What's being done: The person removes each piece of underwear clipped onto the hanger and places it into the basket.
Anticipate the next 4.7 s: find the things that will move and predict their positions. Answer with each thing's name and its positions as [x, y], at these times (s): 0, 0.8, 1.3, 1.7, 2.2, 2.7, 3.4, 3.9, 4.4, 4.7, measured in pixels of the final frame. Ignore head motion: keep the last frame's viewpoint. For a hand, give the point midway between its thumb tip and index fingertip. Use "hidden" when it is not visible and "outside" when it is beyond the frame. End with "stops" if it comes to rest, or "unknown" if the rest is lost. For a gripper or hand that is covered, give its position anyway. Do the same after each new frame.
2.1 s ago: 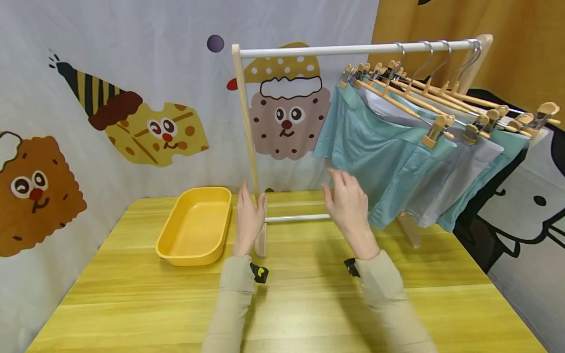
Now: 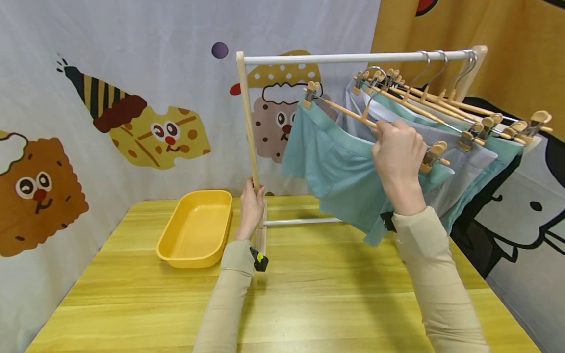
teal underwear: [351, 178] [344, 204] [344, 218] [341, 226] [334, 228] [333, 231] [331, 233] [331, 234] [331, 235] [338, 247]
wooden clip hanger: [364, 120] [355, 152] [349, 168] [345, 177] [341, 181] [340, 182] [338, 185] [336, 184] stops
left hand: [261, 182] [255, 175] [261, 152] [271, 149] [276, 156] [273, 161] [272, 164] stops
right hand: [380, 126] [372, 155] [367, 170] [364, 178] [359, 182] [358, 182] [358, 183] [356, 184] stops

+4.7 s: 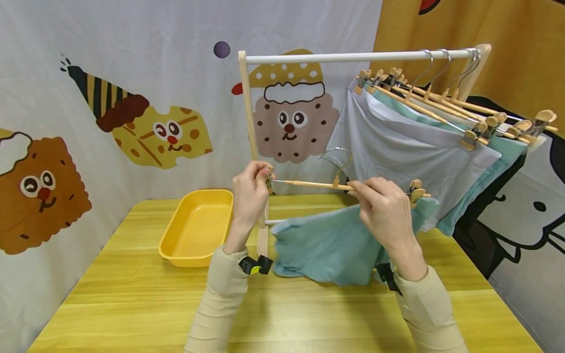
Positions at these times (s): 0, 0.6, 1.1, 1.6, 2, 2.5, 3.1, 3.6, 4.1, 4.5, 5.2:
teal underwear: [340, 247] [370, 264] [371, 264] [370, 263] [367, 265] [363, 265] [361, 267] [360, 267] [359, 267] [360, 264] [363, 254]
wooden clip hanger: [335, 185] [337, 186] [335, 189] [332, 188] [326, 190] [318, 194] [313, 197] [313, 198] [309, 203] [304, 202] [299, 202]
left hand: [272, 167] [273, 170] [272, 177] [268, 172] [282, 177] [303, 189] [305, 197] [305, 200] [301, 202] [296, 201] [290, 201]
right hand: [354, 185] [355, 186] [352, 188] [349, 189] [343, 191] [336, 195] [331, 198] [330, 198] [326, 201] [335, 195] [371, 183]

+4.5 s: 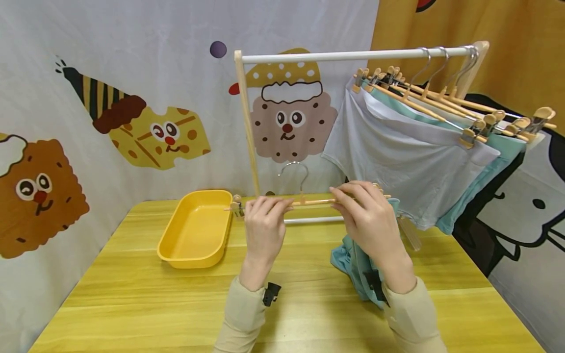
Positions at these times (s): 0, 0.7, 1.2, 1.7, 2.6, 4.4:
teal underwear: [358, 265] [362, 254] stops
right hand: [333, 195] [369, 182] stops

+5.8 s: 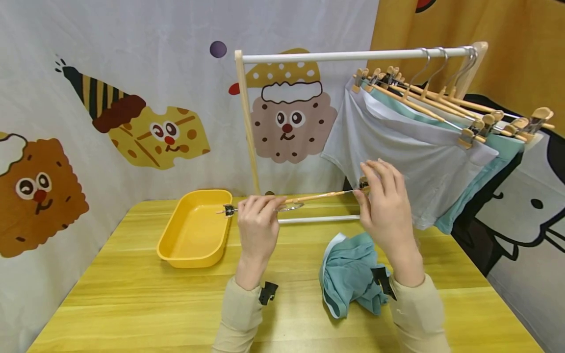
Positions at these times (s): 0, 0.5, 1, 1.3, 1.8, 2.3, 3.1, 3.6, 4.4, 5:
teal underwear: [350, 275] [350, 275] [350, 275] [350, 275] [350, 275] [350, 275] [356, 277] [340, 274] [269, 242] [205, 216]
wooden clip hanger: [297, 199] [297, 199] [299, 201] [303, 202] [310, 197] [313, 195] [318, 196] [322, 194] [331, 189] [333, 189]
left hand: [284, 199] [288, 199] [291, 201] [295, 201] [318, 217] [363, 275] [352, 269] [334, 264] [262, 228] [192, 204]
right hand: [361, 175] [323, 197] [323, 200] [327, 202] [336, 198] [340, 198] [344, 198] [347, 196] [355, 193] [358, 194]

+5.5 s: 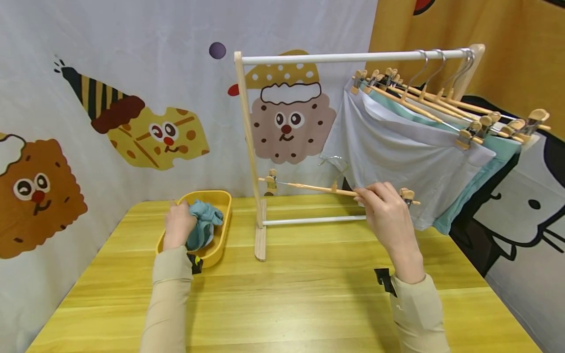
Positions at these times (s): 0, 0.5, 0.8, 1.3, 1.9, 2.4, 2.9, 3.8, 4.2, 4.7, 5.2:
wooden clip hanger: [335, 190] [339, 186] [341, 185] [348, 177] [328, 125] [304, 93] [296, 104] [285, 102] stops
left hand: [188, 214] [208, 214] [244, 189] [258, 173] stops
right hand: [359, 195] [363, 193] [365, 192] [371, 183] [358, 128] [336, 94] [322, 107] [312, 106] [359, 79] [415, 87] [414, 105]

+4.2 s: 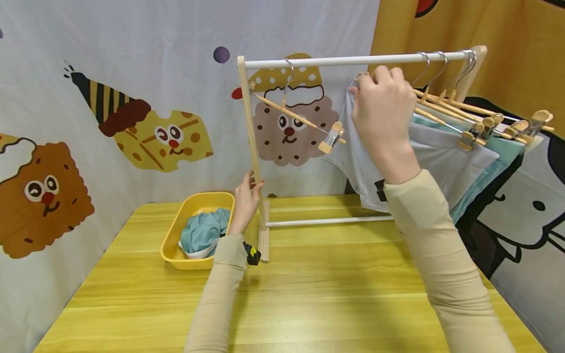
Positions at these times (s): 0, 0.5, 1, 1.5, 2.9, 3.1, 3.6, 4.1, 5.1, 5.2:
light gray underwear: [424, 162] [424, 162] [424, 162] [393, 163] [384, 177] [380, 187] [369, 201] [363, 209] [344, 222] [342, 225]
wooden clip hanger: [418, 110] [418, 110] [403, 103] [403, 104] [389, 114] [383, 124] [374, 145] [369, 163] [347, 179] [343, 181]
left hand: [260, 176] [260, 176] [261, 176] [260, 176] [260, 176] [261, 176] [261, 176] [260, 176] [268, 153] [272, 153]
right hand: [360, 82] [416, 89] [416, 106] [414, 105] [402, 115] [398, 125] [388, 147] [383, 166] [363, 181] [360, 183]

